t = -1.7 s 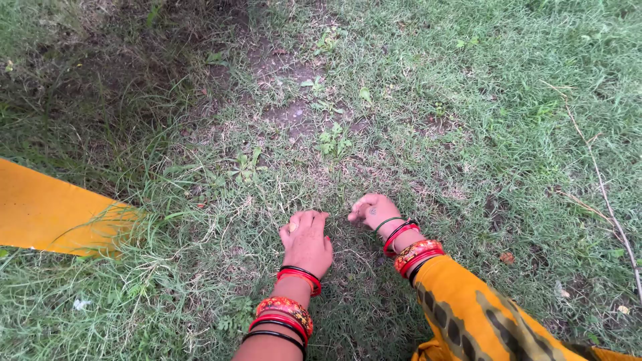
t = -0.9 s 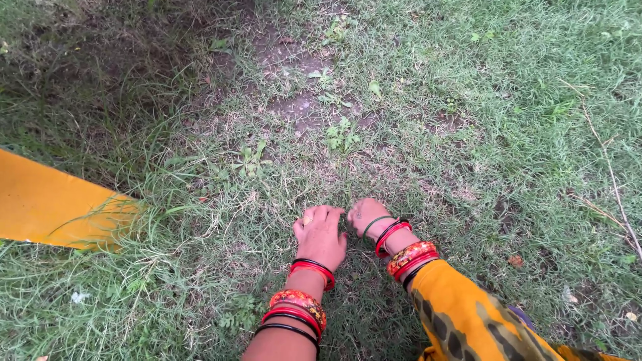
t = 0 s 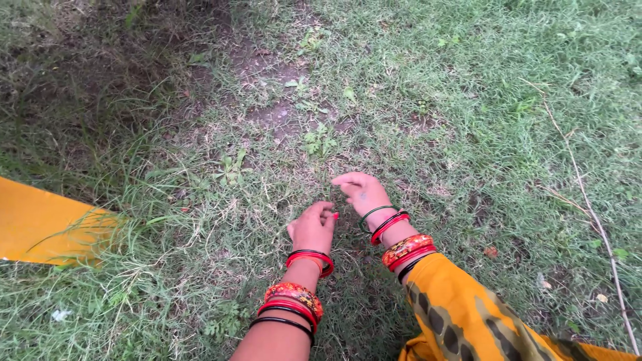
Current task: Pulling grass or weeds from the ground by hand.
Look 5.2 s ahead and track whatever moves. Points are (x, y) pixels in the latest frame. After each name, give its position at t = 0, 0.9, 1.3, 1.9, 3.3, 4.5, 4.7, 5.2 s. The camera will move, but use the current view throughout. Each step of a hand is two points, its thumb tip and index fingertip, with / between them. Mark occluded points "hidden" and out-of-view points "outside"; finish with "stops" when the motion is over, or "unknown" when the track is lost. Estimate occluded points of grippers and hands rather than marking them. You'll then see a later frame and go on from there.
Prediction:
right hand: (343, 188)/(335, 182) (344, 215)/(337, 212) (340, 213)/(337, 213) (383, 199)/(380, 188) (382, 179)/(379, 180) (385, 164)/(383, 161) (379, 177)/(376, 176) (376, 183)/(376, 190)

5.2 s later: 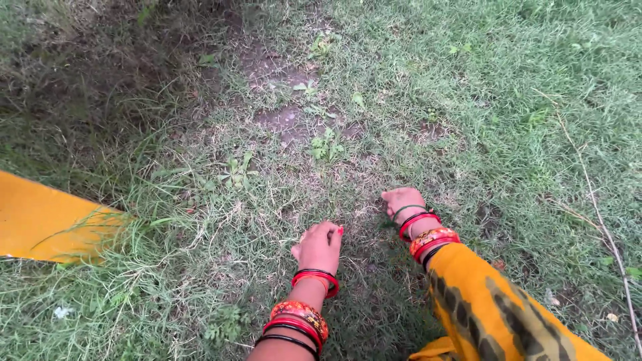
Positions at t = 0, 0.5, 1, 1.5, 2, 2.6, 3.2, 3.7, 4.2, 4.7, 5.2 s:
left hand: (339, 233)/(338, 233) (340, 231)/(338, 234) (332, 231)/(328, 226) (311, 224)/(305, 218) (259, 212)/(248, 200) (285, 238)/(285, 233) (313, 274)/(314, 274) (308, 266)/(310, 275) (303, 267)/(305, 271) (299, 206)/(294, 213) (285, 234)/(269, 216)
right hand: (383, 194)/(383, 202) (386, 192)/(382, 195) (325, 207)/(322, 208) (312, 212)/(305, 214) (323, 214)/(318, 205) (310, 274)/(307, 271) (320, 257)/(315, 263) (315, 259)/(312, 265) (315, 259)/(311, 265) (351, 195)/(347, 192) (364, 235)/(364, 224)

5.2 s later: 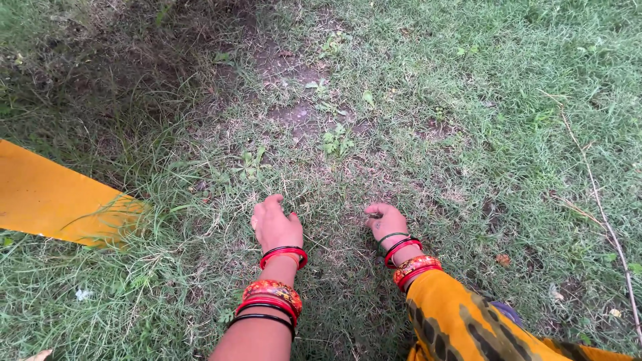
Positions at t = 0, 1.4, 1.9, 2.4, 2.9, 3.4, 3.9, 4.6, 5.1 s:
left hand: (293, 217)/(278, 200) (329, 221)/(339, 208) (332, 219)/(342, 208) (340, 223)/(349, 212) (344, 229)/(352, 214) (346, 235)/(354, 227) stops
right hand: (367, 222)/(368, 212) (392, 193)/(379, 189) (396, 187)/(387, 184) (381, 206)/(379, 202) (355, 229)/(351, 226) (412, 214)/(407, 201) (391, 217)/(385, 203) (394, 206)/(390, 206) (397, 202)/(394, 204)

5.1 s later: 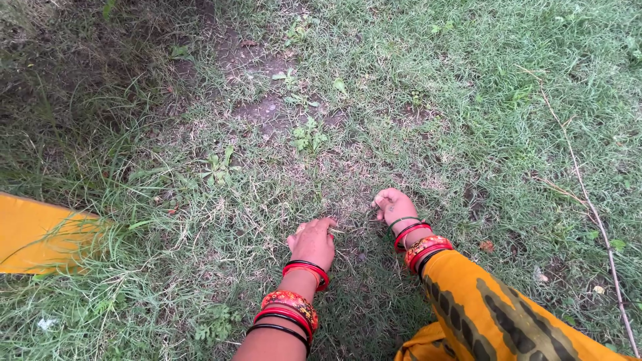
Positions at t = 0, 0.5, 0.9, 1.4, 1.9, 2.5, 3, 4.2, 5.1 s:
left hand: (328, 237)/(334, 226) (328, 237)/(334, 226) (329, 237)/(335, 227) (333, 235)/(337, 231) (323, 225)/(327, 223) (333, 264)/(337, 257) (332, 263)/(337, 254) (320, 267)/(321, 259) (290, 235)/(294, 228)
right hand: (378, 197)/(376, 200) (376, 202)/(371, 200) (365, 227)/(356, 215) (365, 215)/(359, 219) (348, 210)/(340, 205) (373, 269)/(360, 251) (382, 253)/(372, 256) (336, 262)/(332, 260) (336, 219)/(329, 215)

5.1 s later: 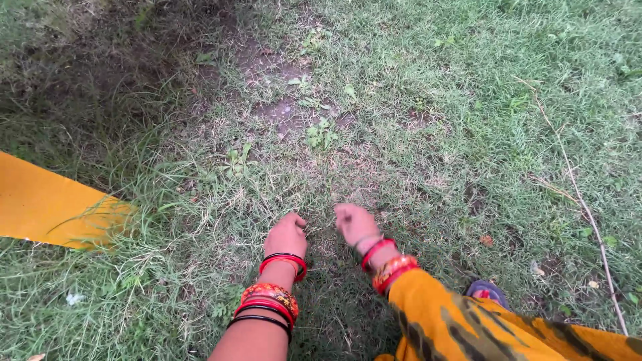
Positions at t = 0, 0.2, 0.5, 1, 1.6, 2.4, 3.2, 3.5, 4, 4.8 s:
left hand: (297, 228)/(301, 223) (303, 246)/(304, 250) (301, 263)/(303, 259) (305, 262)/(307, 260) (303, 239)/(300, 240) (286, 274)/(290, 268) (286, 259)/(291, 260) (299, 270)/(303, 270) (301, 282)/(299, 285) (297, 273)/(295, 275)
right hand: (340, 216)/(333, 213) (334, 251)/(328, 239) (321, 259)/(317, 250) (326, 252)/(321, 255) (316, 219)/(310, 220) (325, 267)/(318, 263) (304, 272)/(300, 264) (307, 270)/(307, 271) (307, 270)/(303, 271) (305, 264)/(300, 266)

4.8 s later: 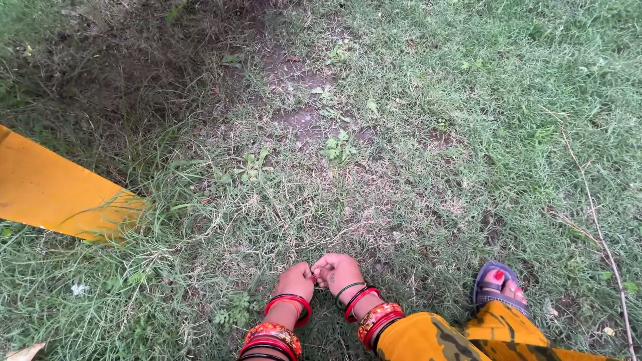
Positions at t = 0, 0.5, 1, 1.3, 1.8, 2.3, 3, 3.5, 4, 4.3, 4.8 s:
bunch of pulled grass: (313, 275) (315, 268) (304, 264) (305, 263) (304, 272) (312, 223) (306, 216) (319, 204) (350, 181) (350, 186) (350, 193)
left hand: (309, 278)/(308, 280) (309, 264)/(308, 267) (294, 256)/(296, 258) (300, 258)/(301, 259) (298, 267)/(300, 269) (308, 211)/(308, 212) (314, 236)/(306, 224) (327, 244)/(314, 213) (295, 228)/(292, 219) (289, 244)/(275, 227) (297, 251)/(298, 241)
right hand: (318, 270)/(313, 271) (329, 267)/(321, 261) (308, 269)/(305, 274) (303, 265)/(302, 270) (300, 264)/(300, 272) (315, 219)/(312, 228) (332, 229)/(329, 211) (318, 219)/(329, 196) (357, 197)/(360, 178) (344, 203)/(342, 172) (344, 234)/(328, 216)

